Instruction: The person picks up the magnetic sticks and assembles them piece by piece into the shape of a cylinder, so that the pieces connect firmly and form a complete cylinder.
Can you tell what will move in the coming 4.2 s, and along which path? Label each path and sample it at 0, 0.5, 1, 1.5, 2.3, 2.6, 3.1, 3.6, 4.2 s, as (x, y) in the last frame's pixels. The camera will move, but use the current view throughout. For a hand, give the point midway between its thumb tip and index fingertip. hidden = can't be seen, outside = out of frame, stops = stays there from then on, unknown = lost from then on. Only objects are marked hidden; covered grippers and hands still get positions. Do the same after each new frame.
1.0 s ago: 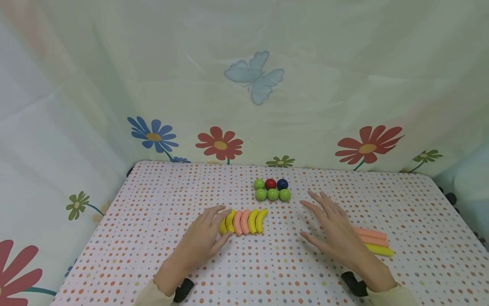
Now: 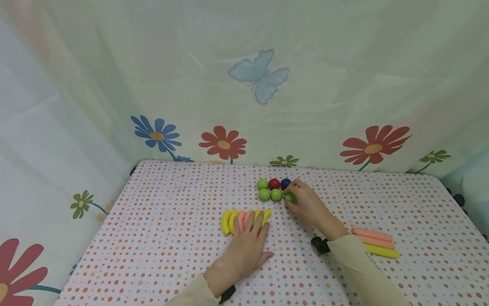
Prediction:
green magnetic ball: (290, 198) (293, 199) (298, 202) (296, 211) (273, 220) (269, 218) (270, 221) (295, 228) (312, 231)
curved yellow magnetic stick: (266, 217) (248, 213) (247, 210) (256, 217) (258, 220) (256, 220) (257, 221) (277, 225) (292, 225)
curved yellow magnetic stick: (257, 215) (239, 211) hidden hidden hidden hidden hidden (236, 211) (236, 211)
curved pink magnetic stick: (248, 217) (231, 213) stops
curved pink magnetic stick: (241, 219) (223, 216) stops
curved yellow magnetic stick: (232, 221) (215, 217) stops
curved yellow magnetic stick: (225, 222) (208, 218) stops
left hand: (282, 238) (263, 232) (261, 221) (265, 220) (267, 222) (266, 222) (267, 223) (285, 212) (289, 208)
right hand: (296, 199) (299, 200) (304, 202) (303, 214) (280, 222) (276, 221) (278, 224) (301, 232) (317, 234)

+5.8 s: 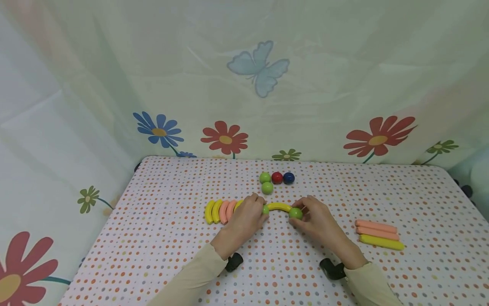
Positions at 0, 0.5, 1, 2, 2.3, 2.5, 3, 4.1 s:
green magnetic ball: (296, 213) (295, 214) (295, 221) (297, 218) (297, 218) (297, 218) (297, 218) (301, 241)
green magnetic ball: (264, 209) (264, 209) (263, 211) (268, 203) (268, 203) (267, 203) (267, 203) (279, 211)
curved yellow magnetic stick: (279, 206) (279, 207) (279, 210) (283, 204) (282, 204) (283, 205) (282, 205) (291, 216)
curved yellow magnetic stick: (238, 204) (238, 204) (244, 205) (255, 208) (255, 207) (255, 206) (255, 207) (266, 210)
left hand: (277, 210) (277, 210) (276, 211) (261, 211) (264, 210) (265, 209) (265, 210) (276, 212)
right hand: (302, 215) (302, 216) (295, 219) (297, 219) (298, 218) (297, 218) (297, 219) (286, 214)

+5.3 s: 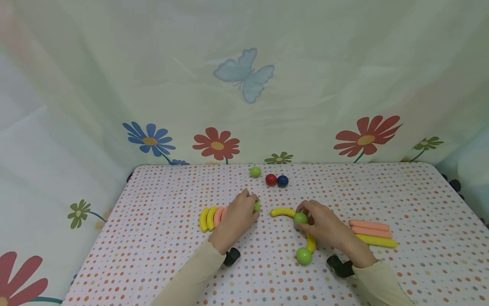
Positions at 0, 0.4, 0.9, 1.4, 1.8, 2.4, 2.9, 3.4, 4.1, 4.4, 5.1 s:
green magnetic ball: (304, 256) (293, 250) (287, 248) (287, 247) (287, 248) (287, 248) (287, 248) (287, 248) (269, 242) (255, 240) (251, 240)
green magnetic ball: (300, 219) (292, 214) (290, 213) (289, 213) (290, 213) (289, 214) (289, 213) (290, 213) (291, 217) (287, 227) (286, 232)
curved yellow magnetic stick: (311, 242) (302, 237) (297, 235) (297, 235) (297, 236) (297, 236) (297, 236) (297, 231) (281, 242) (267, 245) (269, 249)
curved yellow magnetic stick: (283, 211) (275, 207) (273, 205) (274, 205) (274, 205) (274, 205) (274, 205) (275, 205) (277, 207) (277, 212) (280, 220)
curved pink magnetic stick: (224, 212) (224, 212) (224, 212) (224, 212) (230, 213) (239, 213) (245, 217) (245, 216) (248, 220) stops
left hand: (269, 207) (263, 210) (267, 210) (272, 209) (264, 208) (249, 216) (257, 216) (262, 214) stops
right hand: (306, 220) (297, 216) stops

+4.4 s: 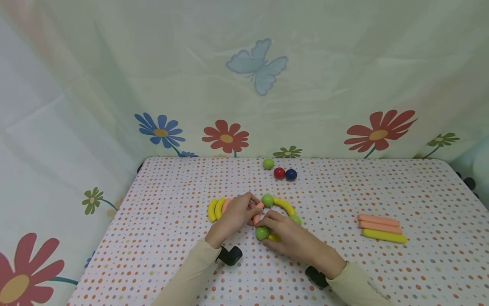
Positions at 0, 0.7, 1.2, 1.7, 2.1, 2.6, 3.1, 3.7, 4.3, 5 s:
green magnetic ball: (295, 220) (294, 226) (293, 230) stops
curved yellow magnetic stick: (285, 205) (288, 213) (290, 219) (289, 218) (282, 210) stops
right hand: (271, 235) (272, 217) (277, 208) (279, 207) (298, 232) (300, 237) (300, 239) (300, 237) (326, 220) (381, 215)

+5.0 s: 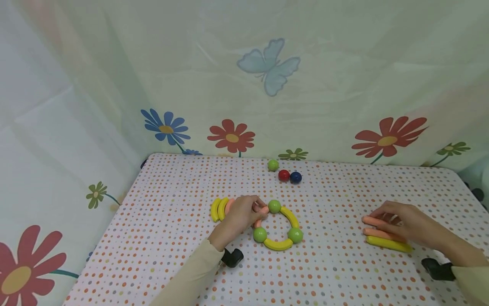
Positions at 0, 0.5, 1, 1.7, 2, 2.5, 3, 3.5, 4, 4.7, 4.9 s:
straight pink magnetic stick: (378, 223) (335, 197) (279, 185) (273, 195) stops
straight pink magnetic stick: (382, 235) (382, 235) (382, 235) (382, 235) (382, 235) (382, 235) (382, 235) (380, 234) (375, 227) (304, 221) (301, 223)
right hand: (386, 222) (341, 199) (290, 183) (283, 199) (282, 199) (284, 197) (296, 194) (376, 227) (378, 227) (315, 220) (312, 222)

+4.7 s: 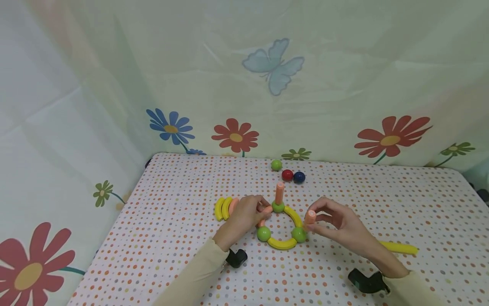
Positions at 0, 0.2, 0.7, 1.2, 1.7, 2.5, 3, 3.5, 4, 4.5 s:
straight yellow magnetic stick: (397, 248) (397, 248) (397, 248) (397, 248) (388, 244) (282, 191) (262, 219) (263, 222) stops
right hand: (319, 220) (316, 221) (314, 224) (370, 240) (390, 241) (293, 197) (271, 219) (271, 221) (279, 204) (308, 165)

